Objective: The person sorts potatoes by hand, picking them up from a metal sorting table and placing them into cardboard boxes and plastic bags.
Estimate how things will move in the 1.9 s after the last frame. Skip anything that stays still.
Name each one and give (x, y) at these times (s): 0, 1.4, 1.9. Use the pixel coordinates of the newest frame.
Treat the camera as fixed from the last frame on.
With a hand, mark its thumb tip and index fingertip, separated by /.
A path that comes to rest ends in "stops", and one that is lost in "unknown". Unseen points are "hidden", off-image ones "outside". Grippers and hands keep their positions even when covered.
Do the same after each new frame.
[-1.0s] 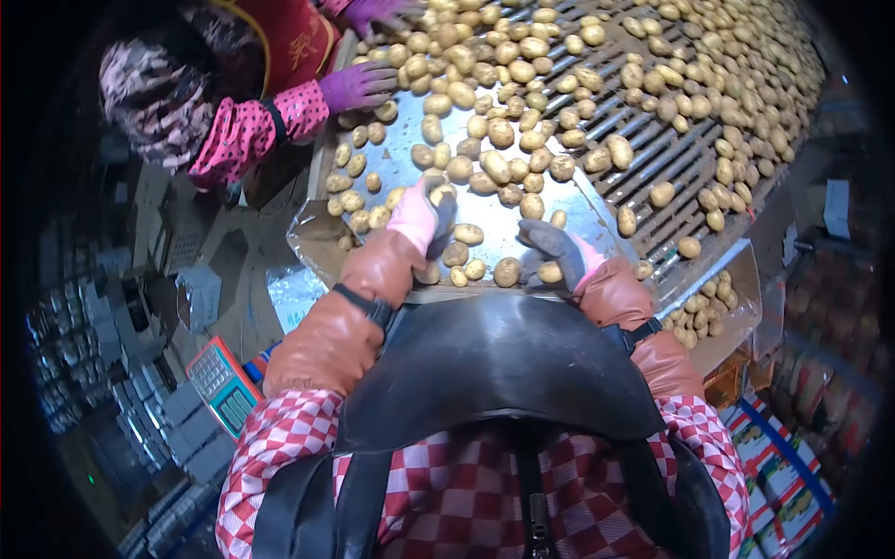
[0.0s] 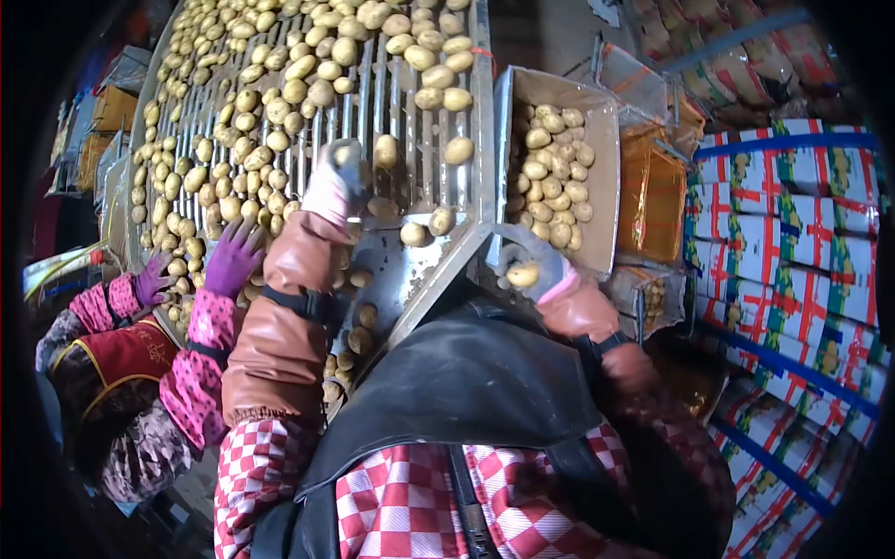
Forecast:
small yellow potato: (523, 275) (663, 96) hidden
left hand: (371, 155)/(360, 145) (351, 287)/(335, 265) (319, 360)/(297, 350)
right hand: (525, 237)/(502, 225) (682, 115)/(674, 104) (385, 190)/(382, 178)

